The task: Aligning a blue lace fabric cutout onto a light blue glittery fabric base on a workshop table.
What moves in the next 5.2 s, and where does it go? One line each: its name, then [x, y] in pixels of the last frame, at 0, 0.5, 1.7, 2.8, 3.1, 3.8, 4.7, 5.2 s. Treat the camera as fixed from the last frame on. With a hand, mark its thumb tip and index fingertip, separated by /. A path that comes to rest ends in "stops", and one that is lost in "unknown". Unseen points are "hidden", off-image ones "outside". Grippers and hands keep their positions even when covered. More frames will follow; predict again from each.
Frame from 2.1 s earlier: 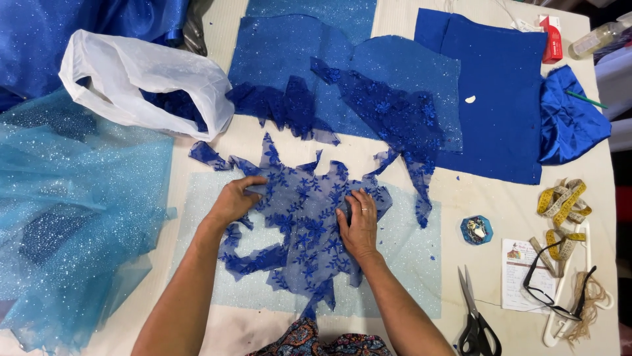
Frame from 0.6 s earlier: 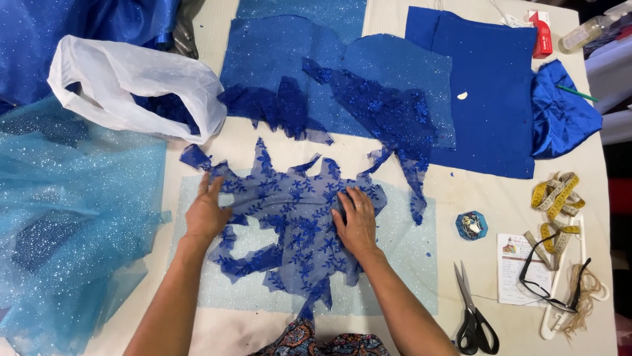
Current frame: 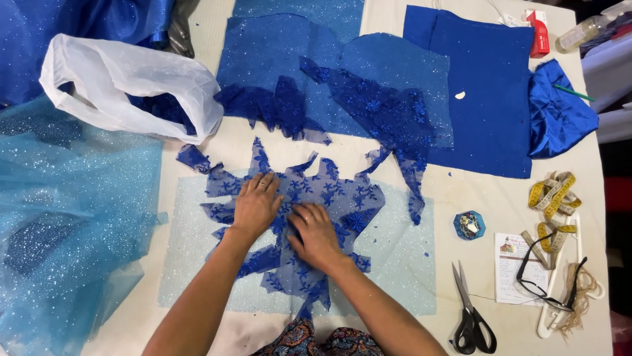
blue floral lace cutout: [294, 218] [301, 220] [303, 221] [298, 231] [296, 229] [291, 231] [298, 225] [301, 223]
left hand: [281, 197]/[278, 181] [299, 228]/[280, 180] [332, 265]/[332, 229] [267, 229]/[275, 220] [253, 276]/[245, 260] [224, 252]/[202, 264] [268, 197]/[292, 181] [292, 169]/[280, 180]
right hand: [288, 234]/[288, 216] [329, 228]/[335, 212] [400, 249]/[396, 248] [334, 297]/[340, 290] [276, 311]/[286, 277] [291, 290]/[296, 289] [279, 293]/[277, 280] [254, 258]/[255, 254]

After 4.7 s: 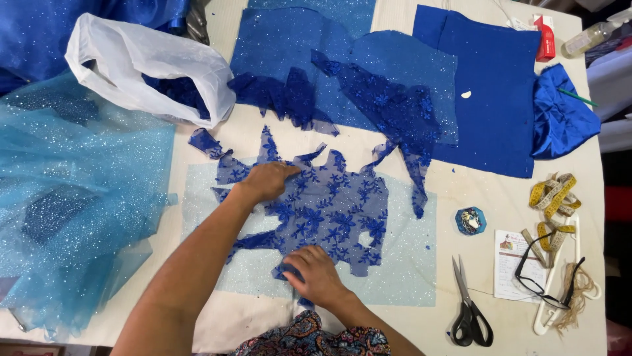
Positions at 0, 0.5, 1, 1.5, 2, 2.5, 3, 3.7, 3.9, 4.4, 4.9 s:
left hand: [278, 180]/[301, 167] [304, 152]/[290, 165] [305, 165]/[301, 161] [317, 204]/[327, 192] [317, 211]/[328, 190] [318, 220]/[329, 192] [331, 226]/[334, 203] [338, 232]/[341, 197] [342, 230]/[339, 195] [351, 226]/[354, 199] [328, 222]/[327, 199]
right hand: [285, 273]/[284, 261] [262, 240]/[263, 236] [268, 260]/[264, 247] [300, 277]/[303, 254] [289, 285]/[300, 267] [304, 284]/[304, 287] [359, 214]/[366, 208] [372, 181]/[378, 181] [364, 184]/[376, 180] [389, 186]/[392, 185] [347, 198]/[345, 194]

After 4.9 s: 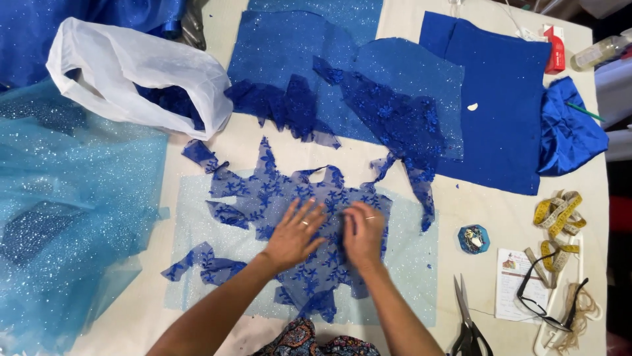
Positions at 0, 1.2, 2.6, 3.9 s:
blue floral lace cutout: [308, 227] [304, 228] [306, 240] [304, 242]
left hand: [328, 241]/[326, 215] [288, 235]/[287, 213] [300, 312]/[309, 302] [297, 302]/[301, 296]
right hand: [348, 216]/[346, 212] [311, 244]/[316, 224] [326, 320]/[332, 319] [336, 322]/[336, 301]

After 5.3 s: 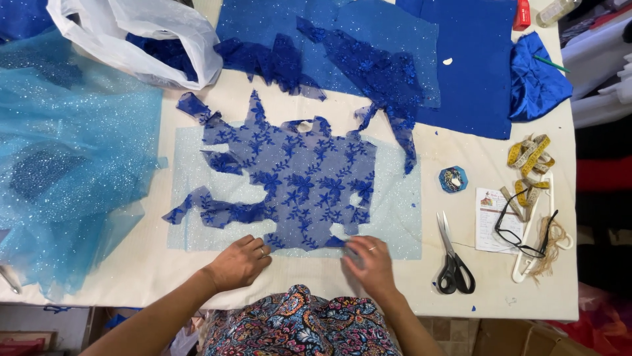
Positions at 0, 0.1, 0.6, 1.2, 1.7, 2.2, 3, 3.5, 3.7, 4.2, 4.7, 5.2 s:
left hand: [266, 262]/[264, 262] [281, 270]/[291, 251] [317, 274]/[324, 241] [321, 277]/[328, 244] [326, 281]/[335, 250] [319, 289]/[337, 260] [236, 218]/[233, 217] [245, 241]/[243, 243] [237, 265]/[238, 271] [214, 214]/[214, 206] [196, 212]/[205, 212] [133, 239]/[134, 239]
right hand: [344, 258]/[346, 243] [352, 255]/[369, 239] [368, 249]/[367, 247] [349, 255]/[361, 243] [356, 252]/[358, 253] [374, 244]/[376, 234] [268, 219]/[263, 209] [269, 223]/[259, 210] [271, 224]/[258, 211] [269, 224]/[256, 216] stops

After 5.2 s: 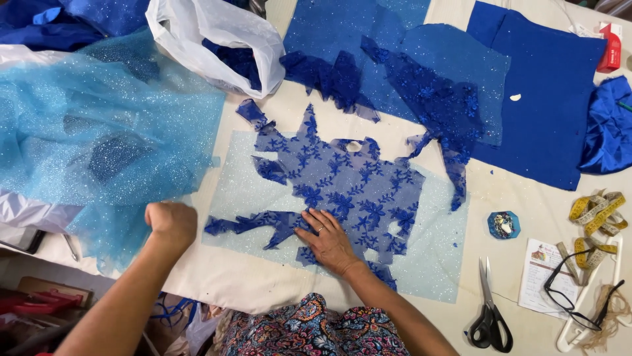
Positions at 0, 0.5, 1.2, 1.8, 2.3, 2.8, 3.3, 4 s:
left hand: [175, 230]/[176, 230] [279, 226]/[268, 214] [286, 226]/[282, 217] [283, 214]/[290, 203] [252, 225]/[256, 211] [241, 207]/[246, 195] [379, 234]/[389, 223] [384, 202]/[384, 200]
right hand: [304, 239]/[295, 230] [282, 249]/[288, 227] [295, 246]/[298, 240] [293, 248]/[291, 233] [336, 227]/[339, 208] [377, 229]/[387, 217] [397, 233]/[405, 236] [394, 215]/[395, 211]

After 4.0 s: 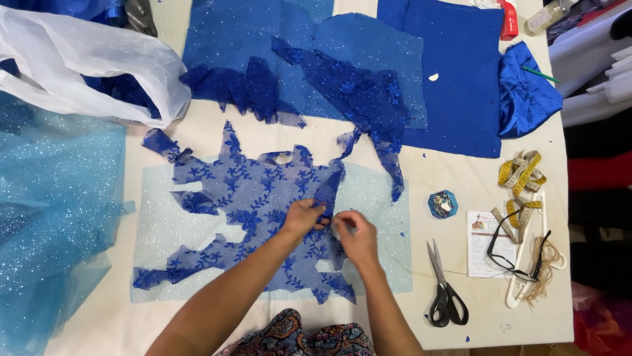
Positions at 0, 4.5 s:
blue floral lace cutout: [276, 210] outside
left hand: [325, 208]/[325, 205] outside
right hand: [333, 222]/[334, 218] [362, 352]/[344, 294]

